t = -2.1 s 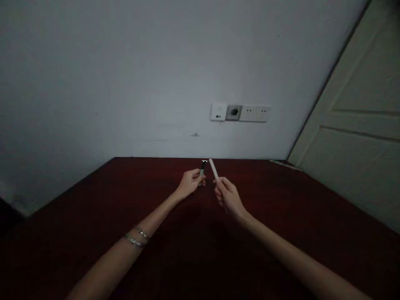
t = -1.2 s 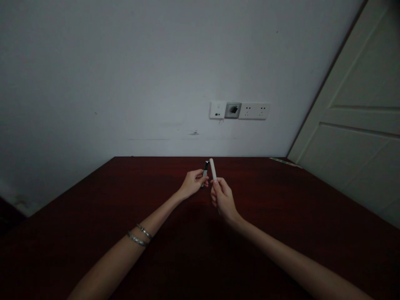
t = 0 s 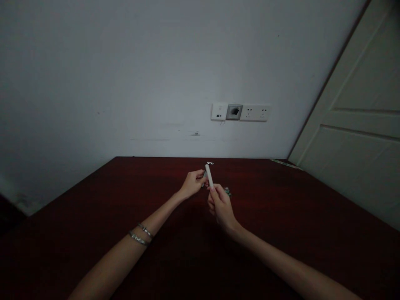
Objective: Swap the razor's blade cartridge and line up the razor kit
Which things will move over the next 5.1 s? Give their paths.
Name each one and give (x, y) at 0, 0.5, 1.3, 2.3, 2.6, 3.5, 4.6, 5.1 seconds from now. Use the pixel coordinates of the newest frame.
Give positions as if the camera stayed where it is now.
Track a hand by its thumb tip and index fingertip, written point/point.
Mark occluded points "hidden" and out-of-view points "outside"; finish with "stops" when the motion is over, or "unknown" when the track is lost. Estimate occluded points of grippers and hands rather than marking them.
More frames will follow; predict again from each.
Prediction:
black and silver razor handle: (206, 175) (206, 174) (204, 174) (205, 174) (207, 174) (210, 185) stops
white toothbrush: (211, 183) (213, 179) (218, 185) (221, 184) (226, 182) (221, 175) (221, 181) (221, 182)
left hand: (209, 178)/(208, 181) (209, 177)/(208, 180) (205, 175)/(208, 171) (207, 176)/(209, 170) (209, 176)/(212, 172) (214, 186)/(213, 191) (216, 185)/(218, 186) (216, 187)/(216, 188)
right hand: (211, 183)/(210, 188) (212, 183)/(210, 188) (223, 194)/(217, 180) (225, 196)/(220, 181) (227, 197)/(220, 181) (231, 184)/(220, 171) (224, 190)/(219, 175) (223, 188)/(219, 173)

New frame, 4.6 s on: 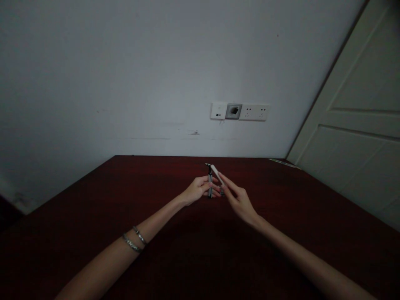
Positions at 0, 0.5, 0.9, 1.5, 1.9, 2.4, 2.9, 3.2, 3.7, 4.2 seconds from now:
black and silver razor handle: (211, 181) (208, 182) (208, 182) (209, 179) (204, 175) (204, 173) (206, 173) (205, 170) (204, 171) (198, 166)
white toothbrush: (221, 179) (220, 180) (223, 177) (221, 179) (223, 173) (222, 176) (224, 174) (223, 178) (222, 176) (223, 194)
left hand: (215, 183)/(218, 184) (215, 185)/(216, 186) (215, 185)/(215, 186) (214, 182)/(214, 183) (208, 181)/(206, 181) (208, 178)/(206, 177) (210, 178)/(212, 175) (209, 174)/(211, 171) (208, 175)/(209, 171) (203, 168)/(203, 166)
right hand: (224, 187)/(218, 173) (222, 186)/(218, 171) (223, 184)/(220, 169) (223, 185)/(219, 172) (225, 180)/(220, 166) (224, 182)/(220, 167) (226, 179)/(222, 171) (225, 184)/(220, 178) (223, 183)/(217, 177) (226, 197)/(218, 195)

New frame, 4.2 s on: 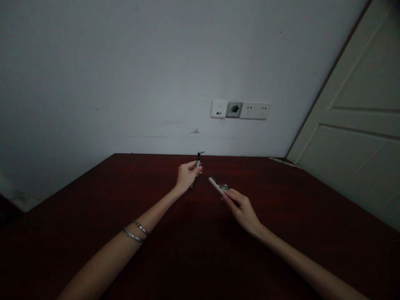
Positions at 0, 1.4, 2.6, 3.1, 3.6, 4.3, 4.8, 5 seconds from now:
black and silver razor handle: (198, 165) (202, 168) (205, 171) (205, 171) (206, 170) (201, 167) (197, 164) (200, 166)
white toothbrush: (222, 193) (215, 204) stops
teal razor blade cartridge: hidden hidden hidden (224, 183) (214, 175) (209, 171) (216, 159) (213, 156)
left hand: (202, 167)/(202, 165) (206, 172)/(205, 169) (210, 174)/(209, 174) (212, 175)/(210, 172) (213, 174)/(210, 171) (208, 170)/(206, 168) (204, 167)/(200, 166) (206, 172)/(202, 170)
right hand: (225, 196)/(217, 193) (221, 187)/(214, 185) (224, 189)/(222, 190) (223, 183)/(221, 184) (216, 174)/(213, 175) (216, 175)/(208, 173) (219, 159)/(217, 159) (217, 155)/(215, 156)

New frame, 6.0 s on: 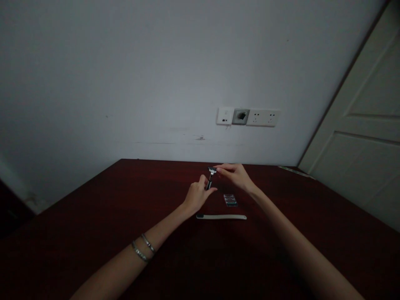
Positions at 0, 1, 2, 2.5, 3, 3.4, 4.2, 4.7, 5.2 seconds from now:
black and silver razor handle: (209, 181) (208, 183) (202, 174) (202, 173) (204, 176) (212, 196) (212, 197) (213, 201) (213, 201)
teal razor blade cartridge: (212, 168) (210, 173) (204, 162) (204, 161) (206, 161) (209, 182) (207, 186) hidden hidden
teal razor blade cartridge: (197, 198) (197, 198) (197, 198) (197, 198) (197, 198) (198, 195) (197, 195) (209, 187) (213, 188)
left hand: (216, 189)/(209, 185) (214, 188)/(209, 187) (209, 178)/(205, 181) (210, 176)/(206, 180) (210, 173)/(210, 181) (196, 197)/(197, 189) (196, 200)/(198, 192) (209, 195)/(213, 186) (212, 193)/(216, 180)
right hand: (217, 170)/(214, 169) (215, 173)/(211, 174) (219, 172)/(216, 173) (205, 189)/(203, 192) (205, 189)/(205, 194) (214, 204)/(218, 208) (212, 203)/(218, 205) (216, 186)/(214, 189) (214, 185)/(213, 186)

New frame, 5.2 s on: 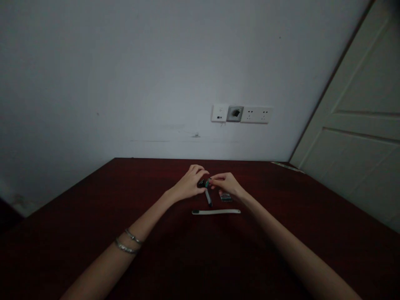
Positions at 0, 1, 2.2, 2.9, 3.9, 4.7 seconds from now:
black and silver razor handle: (208, 197) (208, 197) (208, 197) (208, 197) (204, 188) (274, 190)
teal razor blade cartridge: hidden hidden (202, 182) (202, 182) (201, 183) (268, 182)
left hand: (206, 188)/(210, 176) (207, 184)/(208, 187) (224, 201)/(224, 191) (225, 203)/(223, 191) (194, 170)/(198, 169) (223, 200)/(222, 185)
right hand: (209, 181)/(208, 182) (213, 182)/(212, 184) (229, 193)/(226, 195) (230, 192)/(228, 195) (205, 192)/(205, 191) (275, 195)/(274, 195)

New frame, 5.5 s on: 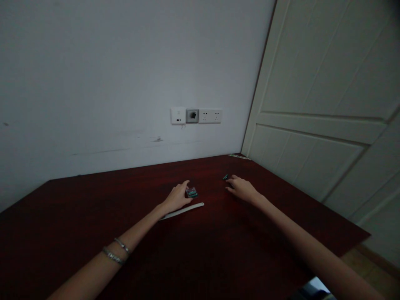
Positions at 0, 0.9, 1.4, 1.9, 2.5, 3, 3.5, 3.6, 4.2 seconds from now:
black and silver razor handle: (228, 181) (235, 187) stops
white toothbrush: (183, 210) (183, 210) (183, 210) (189, 209) (192, 193) (205, 188) (256, 182) stops
clear cartridge tray: hidden (235, 177) (243, 182) stops
right hand: (227, 188)/(226, 184) (240, 184)/(234, 175) (250, 188)/(243, 182) (249, 187)/(241, 180) (205, 200)/(207, 200) (213, 196)/(215, 199) (260, 187)/(263, 192) (260, 188)/(263, 193) (256, 188)/(262, 193)

